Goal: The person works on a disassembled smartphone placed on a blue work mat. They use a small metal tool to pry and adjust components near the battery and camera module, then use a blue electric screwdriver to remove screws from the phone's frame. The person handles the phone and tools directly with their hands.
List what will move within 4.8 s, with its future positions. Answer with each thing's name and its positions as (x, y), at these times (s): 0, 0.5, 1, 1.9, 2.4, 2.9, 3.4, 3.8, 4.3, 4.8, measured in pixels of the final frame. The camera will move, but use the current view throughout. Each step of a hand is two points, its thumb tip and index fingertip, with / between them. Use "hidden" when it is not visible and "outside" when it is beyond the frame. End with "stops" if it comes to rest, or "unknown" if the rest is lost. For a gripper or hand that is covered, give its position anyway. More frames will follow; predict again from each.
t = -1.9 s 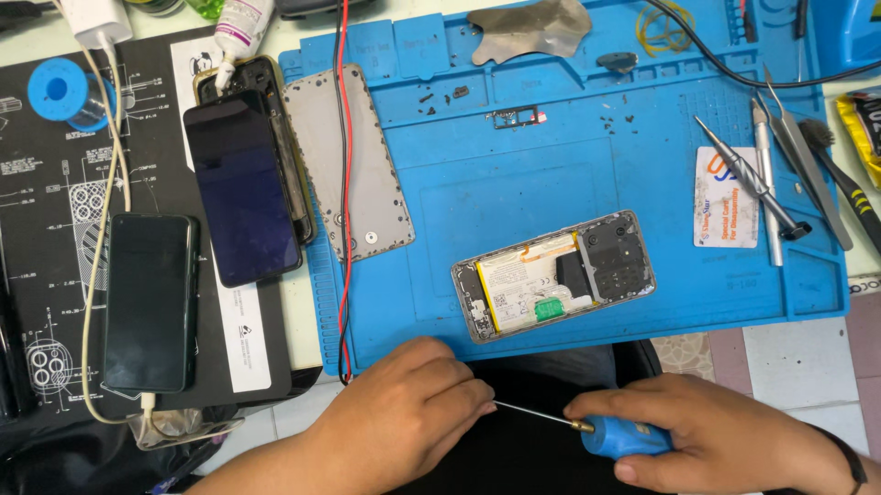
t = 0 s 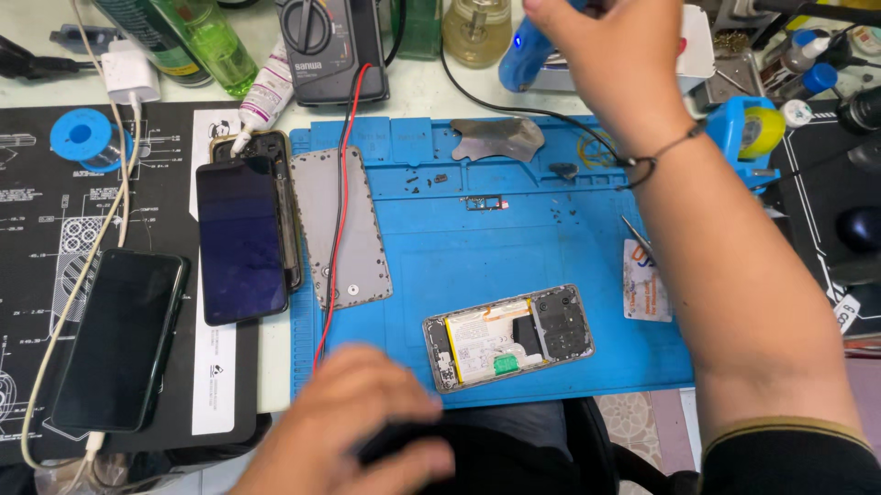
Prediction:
blue electric screwdriver: (527, 49) (520, 63) (509, 81) stops
opened smartphone with exposed battery: (508, 338) (508, 338) (508, 338) (508, 338) (508, 338) (506, 339) (514, 346) (564, 295) (656, 315) (639, 325)
left hand: (414, 453)/(421, 419) (435, 434)/(424, 425) (459, 429)/(452, 403) (398, 398)/(394, 369) (379, 394)/(370, 365) (386, 420)/(376, 382) (414, 447)/(399, 419) (436, 461)/(409, 377) (428, 328)/(425, 290) (406, 164)/(402, 144)

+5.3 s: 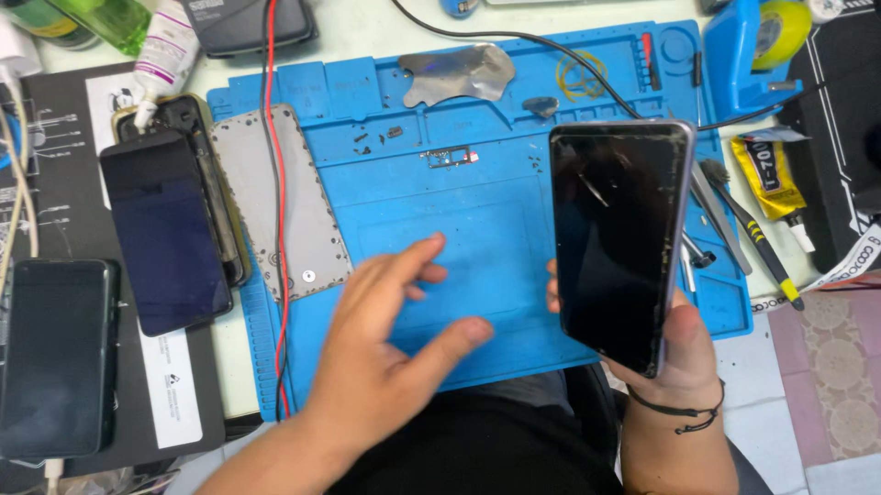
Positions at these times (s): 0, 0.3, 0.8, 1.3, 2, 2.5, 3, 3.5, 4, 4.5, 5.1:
opened smartphone with exposed battery: (619, 245) (499, 259) (429, 279) (479, 333) (419, 295) (361, 263) (378, 284) (427, 271) (430, 266) (400, 277) (365, 281)
left hand: (479, 329)/(437, 237) (471, 287)/(473, 226) (485, 337)/(433, 235) (524, 344)/(453, 241) (499, 328)/(406, 230) (283, 233)/(381, 217) (327, 274)/(393, 240) (417, 275)/(420, 235) (414, 267)/(429, 228) (365, 281)/(410, 236) (301, 295)/(375, 239)
right hand: (696, 308)/(579, 237) (581, 312)/(486, 257) (482, 382)/(458, 260) (504, 371)/(508, 282) (496, 376)/(516, 284) (483, 333)/(504, 269) (561, 320)/(568, 273) (688, 176)/(683, 136) unknown

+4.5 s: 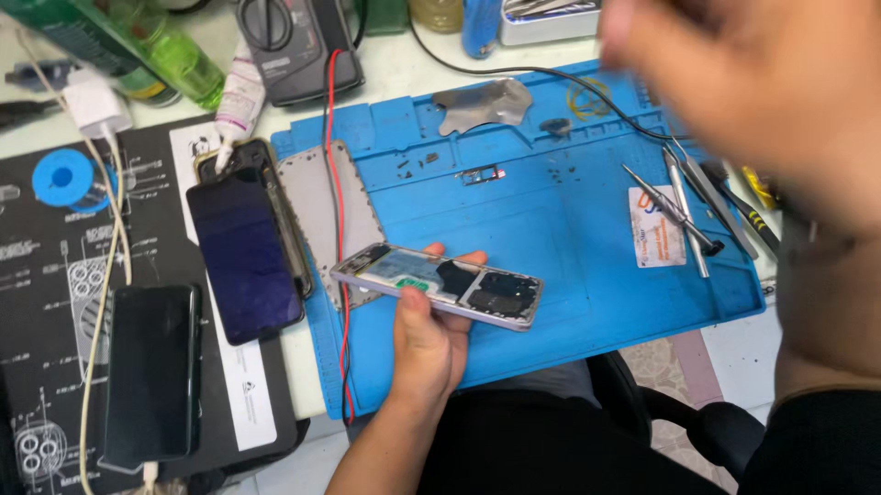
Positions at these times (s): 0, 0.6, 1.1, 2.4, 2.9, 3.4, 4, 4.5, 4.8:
opened smartphone with exposed battery: (436, 286) (401, 290) (404, 291) (449, 285) (466, 287) (435, 292) (425, 295) (431, 293) (432, 292)
left hand: (404, 292)/(437, 251) (352, 305)/(408, 255) (365, 309)/(412, 254) (437, 302)/(438, 250) (460, 301)/(450, 251) (421, 320)/(426, 257) (422, 322)/(411, 262) (436, 306)/(409, 267) (439, 301)/(409, 267)

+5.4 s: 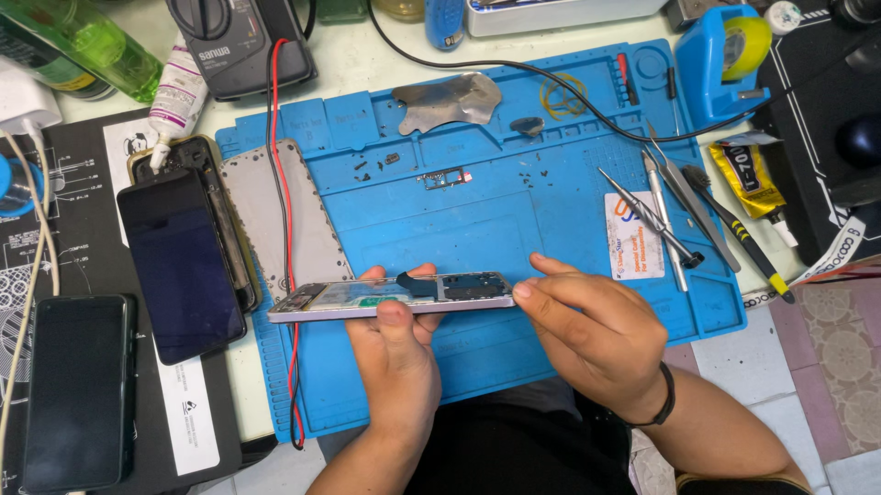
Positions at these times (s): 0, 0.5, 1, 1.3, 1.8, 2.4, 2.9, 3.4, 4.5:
opened smartphone with exposed battery: (392, 297) (385, 297) (395, 311) (398, 312) (385, 314) (373, 319) (389, 316) (393, 315) (417, 326)
small SIM card tray: hidden (533, 264) (537, 164) (612, 149) (579, 156) stops
left hand: (383, 307)/(377, 269) (371, 316)/(373, 271) (377, 349)/(388, 267) (383, 346)/(393, 266) (361, 354)/(381, 270) (349, 357)/(368, 277) (372, 352)/(380, 274) (380, 346)/(385, 272) (383, 346)/(464, 289)
right hand: (526, 297)/(514, 285) (545, 271)/(543, 249) (551, 168)/(552, 159) (624, 152)/(627, 144) (565, 218)/(567, 202) (524, 293)/(514, 265) (603, 166)/(583, 154) (581, 156)/(580, 147) (485, 425)/(508, 387)

